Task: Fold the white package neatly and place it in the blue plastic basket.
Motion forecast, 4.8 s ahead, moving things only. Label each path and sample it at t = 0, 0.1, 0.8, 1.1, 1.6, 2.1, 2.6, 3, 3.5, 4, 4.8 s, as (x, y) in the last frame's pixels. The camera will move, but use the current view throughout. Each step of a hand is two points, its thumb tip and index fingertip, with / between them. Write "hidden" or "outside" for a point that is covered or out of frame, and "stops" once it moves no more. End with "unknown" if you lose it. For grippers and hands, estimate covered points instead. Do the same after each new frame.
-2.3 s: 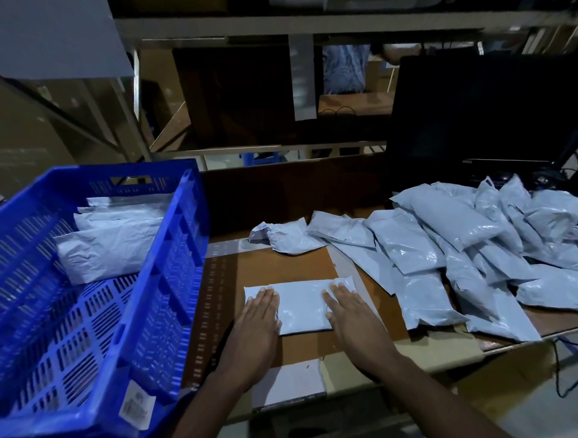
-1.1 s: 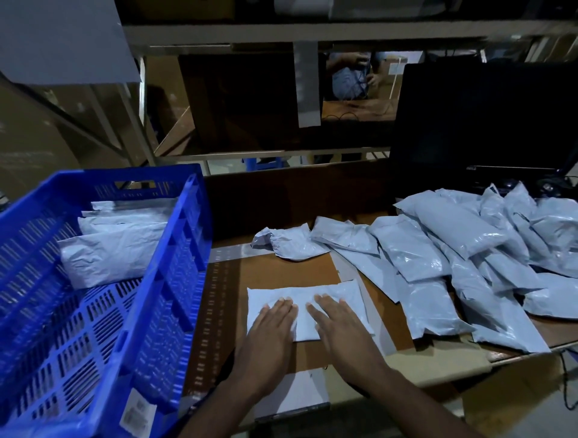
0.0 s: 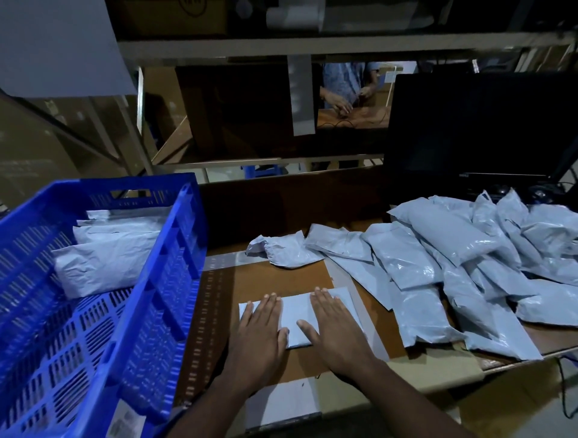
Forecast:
white plastic mailer package: (296, 318) (297, 320) (299, 322) (299, 324) (301, 322) (301, 321) (300, 323) (302, 323) (312, 316) (302, 319) (303, 318)
left hand: (286, 325)/(280, 295) (286, 327)/(281, 296) (286, 330)/(270, 296) (288, 331)/(270, 296) (300, 343)/(292, 310) (294, 331)/(293, 307) (288, 323)/(277, 292) (287, 320)/(272, 289) (284, 349)/(276, 313) (269, 340)/(270, 328) (271, 304)/(255, 284)
right hand: (302, 322)/(314, 287) (303, 327)/(315, 291) (317, 325)/(325, 289) (318, 328)/(325, 294) (309, 334)/(298, 304) (307, 332)/(300, 306) (312, 323)/(322, 287) (316, 320)/(335, 288) (327, 353)/(335, 317) (337, 339)/(337, 325) (362, 281)/(359, 280)

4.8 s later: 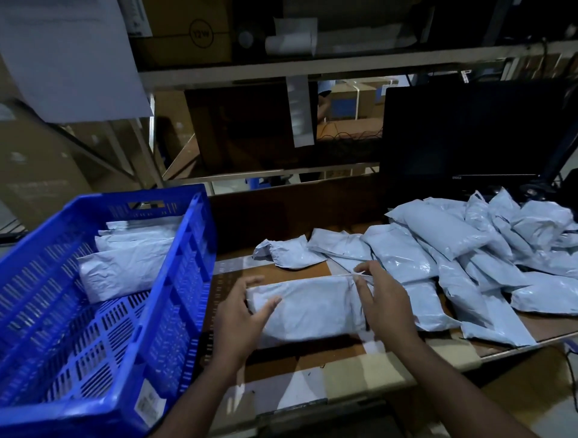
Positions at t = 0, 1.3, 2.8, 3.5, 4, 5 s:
white plastic mailer package: (307, 310) (310, 328) (308, 331) (305, 327) (309, 327) (306, 342)
left hand: (277, 298)/(262, 280) (298, 327)/(286, 298) (275, 358)/(273, 349) (279, 316)/(255, 288) (297, 327)/(290, 301) (276, 328)/(272, 305)
right hand: (360, 275)/(357, 274) (316, 332)/(323, 298) (344, 363)/(344, 343) (344, 316)/(347, 289) (307, 324)/(318, 294) (346, 319)/(341, 305)

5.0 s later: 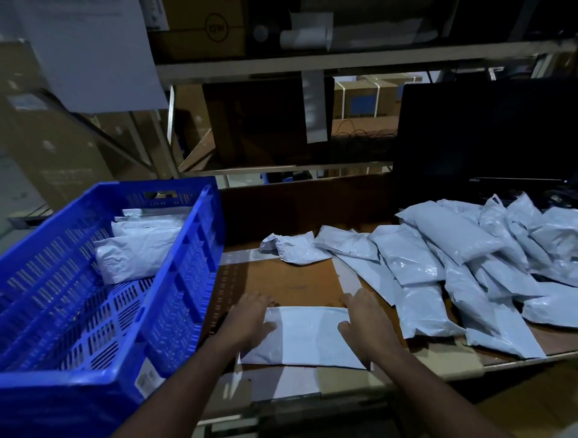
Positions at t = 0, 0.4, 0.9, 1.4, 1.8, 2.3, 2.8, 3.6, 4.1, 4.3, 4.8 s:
white plastic mailer package: (305, 336) (304, 305) (181, 248) (73, 231) (125, 260) (136, 261) (136, 251) (135, 259) stops
white plastic mailer package: (407, 255) (407, 255) (407, 255) (407, 255) (407, 255) (407, 255) (407, 255) (407, 255) (407, 255) (407, 255) (390, 250)
left hand: (276, 320)/(274, 298) (276, 301)/(265, 283) (118, 215)/(125, 227) (29, 227)/(21, 223) (95, 253)/(101, 246) (113, 258)/(115, 225) (107, 243)/(112, 231) (163, 218)/(156, 199) (302, 232)/(302, 218) (352, 249)/(349, 232) (373, 271)/(365, 257)
right hand: (347, 317)/(343, 302) (349, 283)/(346, 279) (254, 226)/(249, 217) (135, 207)/(126, 190) (183, 235)/(177, 235) (184, 257)/(180, 239) (178, 226)/(178, 228) (167, 210)/(172, 206) (340, 247)/(341, 249) (397, 260)/(401, 257) (407, 277)/(410, 271)

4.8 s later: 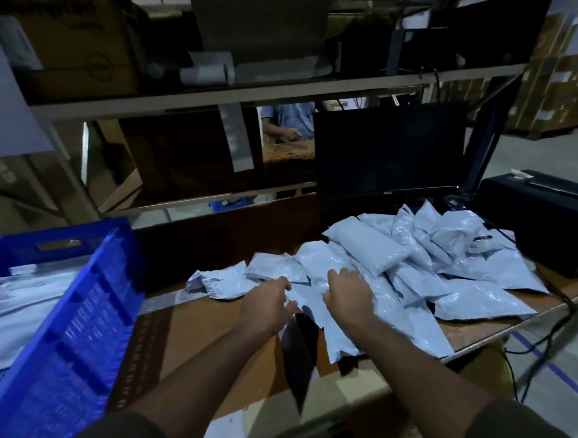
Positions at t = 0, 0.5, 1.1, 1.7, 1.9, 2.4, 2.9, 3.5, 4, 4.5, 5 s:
white plastic mailer package: (322, 269) (248, 314) (239, 360) (249, 369) (251, 368) (252, 369) (267, 358) (265, 360) (255, 358) (236, 348) (250, 361)
left hand: (297, 296)/(290, 282) (218, 304)/(212, 306) (200, 344)/(180, 326) (225, 372)/(228, 336) (227, 370)/(229, 334) (228, 368)/(224, 333) (241, 370)/(240, 333) (238, 376)/(232, 335) (217, 388)/(219, 350) (187, 345)/(172, 317) (201, 361)/(179, 319)
right hand: (331, 295)/(334, 289) (282, 319)/(272, 309) (263, 357)/(253, 349) (244, 380)/(251, 358) (245, 377)/(252, 355) (243, 371)/(252, 336) (247, 365)/(255, 333) (265, 373)/(278, 330) (267, 354)/(267, 355) (256, 371)/(258, 342) (272, 343)/(276, 319)

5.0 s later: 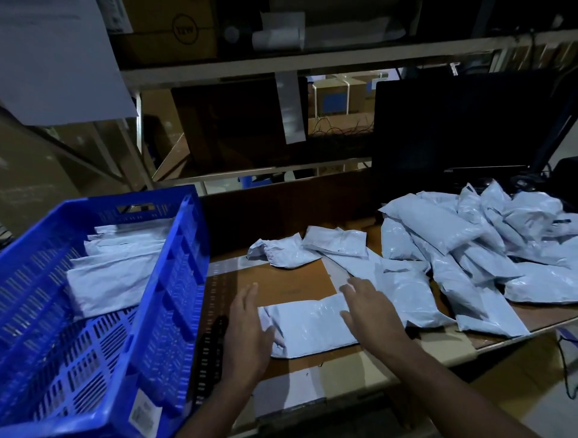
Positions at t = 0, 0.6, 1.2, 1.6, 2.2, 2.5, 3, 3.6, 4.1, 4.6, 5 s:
white plastic mailer package: (309, 326) (305, 329) (304, 324) (309, 330) (308, 332) (310, 333) (311, 330) (311, 332) (311, 332) (311, 333) (299, 345)
left hand: (275, 321)/(254, 282) (312, 342)/(289, 298) (312, 331)/(287, 289) (312, 331)/(305, 304) (314, 340)/(286, 302) (312, 339)/(281, 301) (312, 346)/(305, 310) (314, 341)/(306, 309) (308, 335)/(285, 298) (292, 321)/(285, 292) (288, 337)/(280, 319)
right hand: (340, 310)/(342, 289) (315, 329)/(315, 296) (313, 321)/(315, 293) (316, 333)/(318, 311) (319, 339)/(322, 302) (330, 335)/(340, 297) (328, 338)/(323, 314) (321, 324)/(319, 300) (326, 329)/(338, 297) (338, 332)/(345, 295) (324, 318)/(315, 283)

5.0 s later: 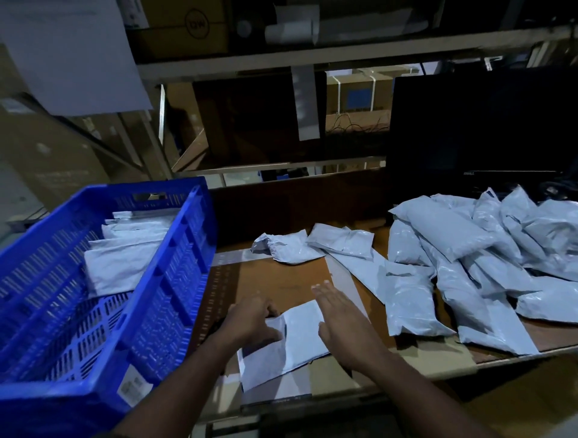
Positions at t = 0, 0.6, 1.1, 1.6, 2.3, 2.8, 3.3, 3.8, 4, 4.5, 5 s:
white plastic mailer package: (291, 340) (275, 320) (196, 266) (39, 229) (127, 277) (141, 269) (145, 261) (138, 267) (138, 259) stops
left hand: (282, 331)/(276, 313) (262, 319)/(258, 299) (124, 253)/(120, 250) outside (92, 280)/(97, 261) (101, 263)/(103, 253) (111, 253)/(108, 241) (111, 261)/(102, 237) (122, 238)/(113, 227) (234, 220)/(229, 211) (387, 238)/(381, 225)
right hand: (317, 316)/(312, 280) (308, 296)/(306, 283) (241, 229)/(241, 230) (86, 199)/(90, 200) (160, 243)/(158, 244) (162, 265)/(164, 240) (168, 241)/(168, 232) (163, 234)/(163, 227) (145, 227)/(148, 219) (263, 225)/(269, 228) (432, 236)/(440, 229)

